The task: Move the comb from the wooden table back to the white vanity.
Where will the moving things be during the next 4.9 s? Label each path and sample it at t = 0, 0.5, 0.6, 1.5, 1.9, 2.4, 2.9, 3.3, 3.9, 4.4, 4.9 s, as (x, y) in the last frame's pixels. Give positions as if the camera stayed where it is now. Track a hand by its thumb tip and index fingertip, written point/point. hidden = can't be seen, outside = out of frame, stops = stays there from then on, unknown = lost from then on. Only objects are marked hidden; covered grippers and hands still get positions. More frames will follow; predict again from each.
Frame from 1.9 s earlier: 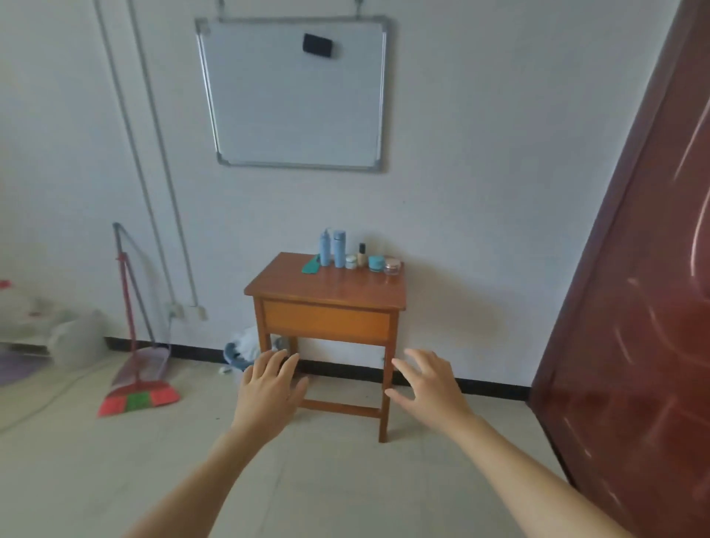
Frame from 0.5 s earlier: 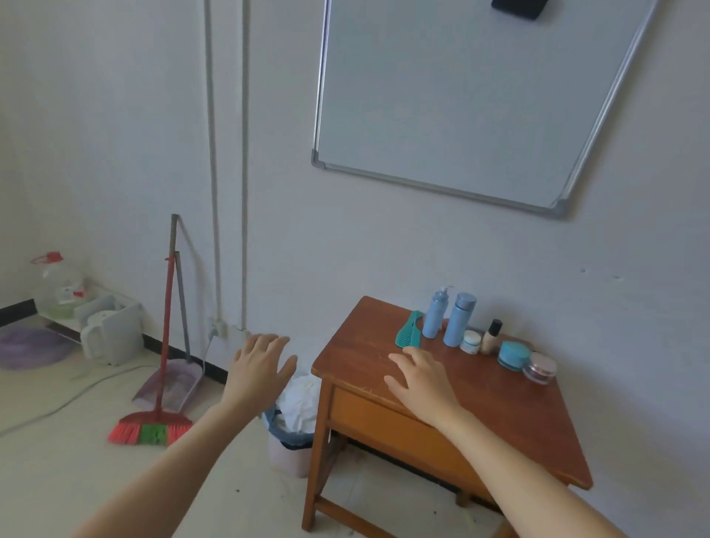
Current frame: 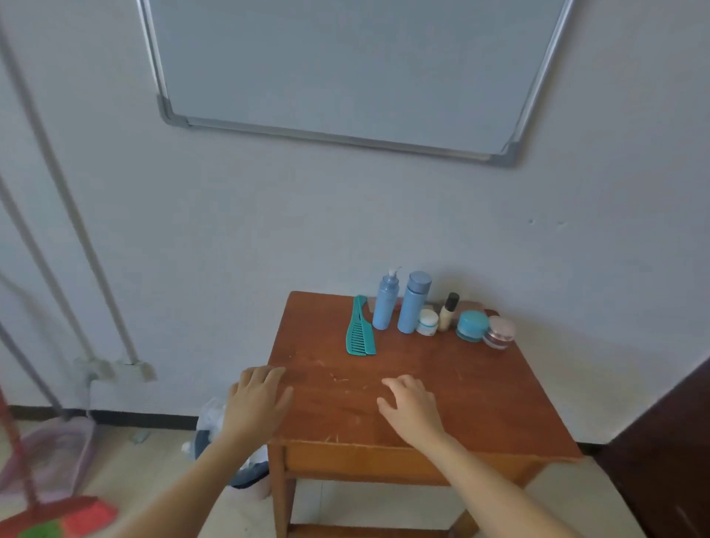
teal wide-tooth comb: (355, 329) (355, 329) (355, 329) (357, 324) (357, 319) (325, 318) (300, 302) (313, 313) outside hidden hidden
teal rat-tail comb: (367, 329) (367, 329) (367, 329) (372, 319) (379, 327) (351, 321) (331, 305) (348, 339) outside hidden hidden
left hand: (290, 378)/(285, 359) (336, 327)/(329, 317) (336, 329)/(330, 318) (366, 329)/(352, 312) (365, 335)/(350, 311) (331, 332)/(311, 314) (297, 320)/(290, 299) (293, 333)/(301, 308) outside unknown
right hand: (378, 393)/(380, 374) (374, 329)/(383, 333) (367, 332)/(379, 337) (378, 339)/(389, 334) (383, 345)/(393, 338) (356, 338)/(365, 334) (335, 321)/(345, 316) (338, 363)/(356, 359) outside unknown

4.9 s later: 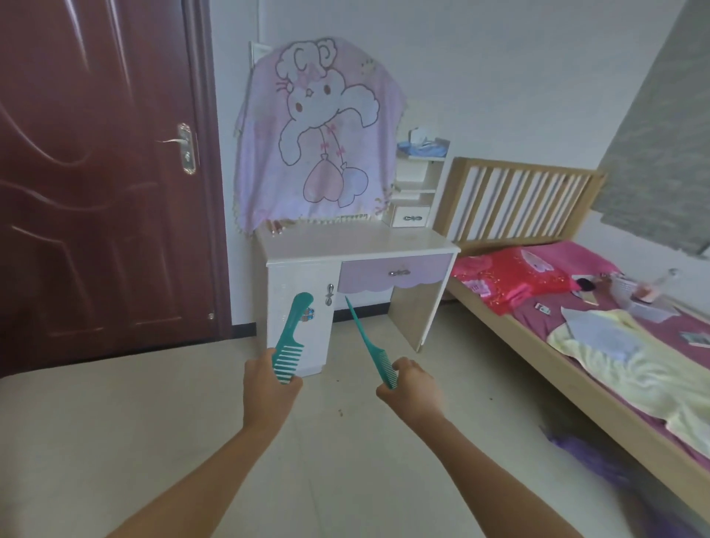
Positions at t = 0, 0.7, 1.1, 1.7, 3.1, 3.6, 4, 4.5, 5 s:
teal wide-tooth comb: (288, 339) (310, 259) (318, 236) (305, 232) stops
teal rat-tail comb: (371, 345) (362, 262) (361, 238) (336, 229) (316, 227) (310, 229) stops
left hand: (291, 378)/(282, 356) (314, 277)/(309, 267) (326, 250)/(321, 241) (312, 240)/(304, 234) (306, 240)/(298, 237) (292, 231)/(288, 247) (293, 233)/(288, 244) (295, 228)/(287, 235) (265, 227)/(257, 241)
right hand: (384, 384)/(393, 367) (370, 279)/(376, 273) (372, 250)/(375, 247) (345, 235)/(347, 234) (322, 229)/(323, 231) (312, 231)/(315, 231) (309, 232)/(314, 235) (316, 230)/(318, 229) (288, 239)/(285, 232)

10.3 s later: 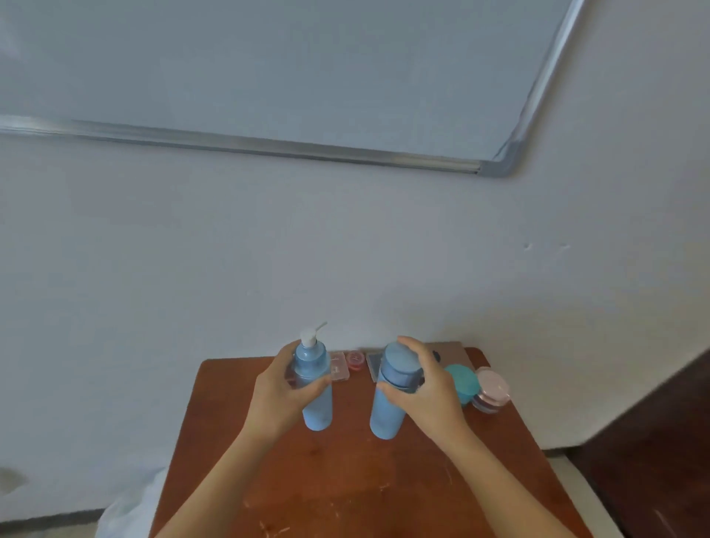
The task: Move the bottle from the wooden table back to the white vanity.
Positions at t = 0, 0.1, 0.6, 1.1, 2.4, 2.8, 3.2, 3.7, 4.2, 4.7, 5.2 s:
blue pump bottle: (314, 384) (313, 376) outside hidden hidden hidden hidden hidden hidden hidden hidden
blue capped bottle: (395, 389) (396, 391) outside hidden hidden hidden hidden hidden hidden hidden hidden
left hand: (328, 377)/(311, 343) (327, 373)/(316, 339) outside unknown
right hand: (375, 385)/(394, 341) (377, 385)/(398, 343) outside unknown

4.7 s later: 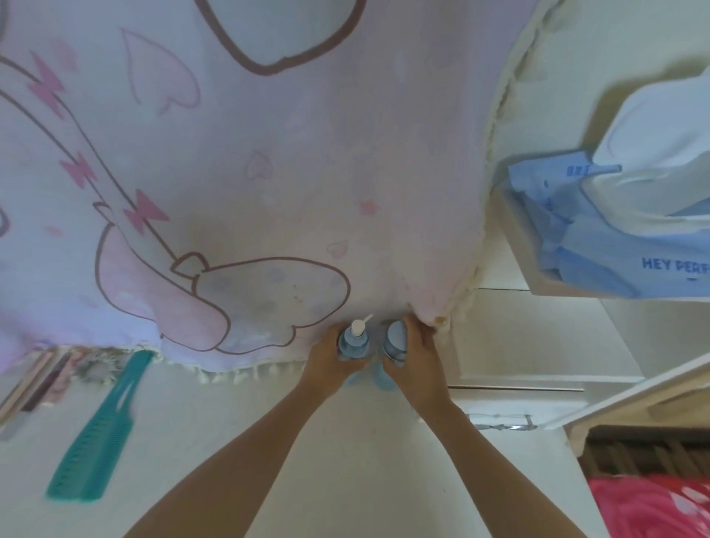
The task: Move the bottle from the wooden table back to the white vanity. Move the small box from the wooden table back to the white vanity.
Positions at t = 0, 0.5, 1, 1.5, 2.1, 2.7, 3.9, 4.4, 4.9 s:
left hand: (364, 360)/(356, 340) (358, 375)/(339, 338) (184, 477)/(161, 435) unknown
right hand: (380, 357)/(400, 311) (387, 408)/(390, 355) (273, 474)/(255, 424) outside unknown

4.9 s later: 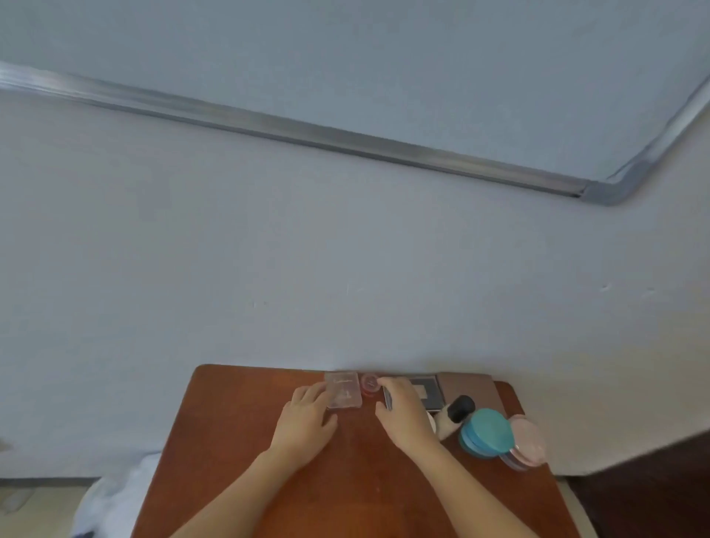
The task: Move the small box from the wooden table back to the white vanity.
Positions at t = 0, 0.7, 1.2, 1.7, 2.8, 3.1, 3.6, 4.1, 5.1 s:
small clear square box: (343, 389) (321, 401) (311, 440) outside hidden hidden hidden hidden hidden
small round red pot: (369, 384) (357, 400) (369, 442) outside hidden hidden hidden hidden hidden
left hand: (335, 411)/(337, 387) (309, 448)/(323, 397) (303, 465)/(314, 422) outside/(472, 507) unknown
right hand: (377, 398)/(374, 374) (355, 400)/(349, 378) (358, 444)/(355, 412) outside unknown

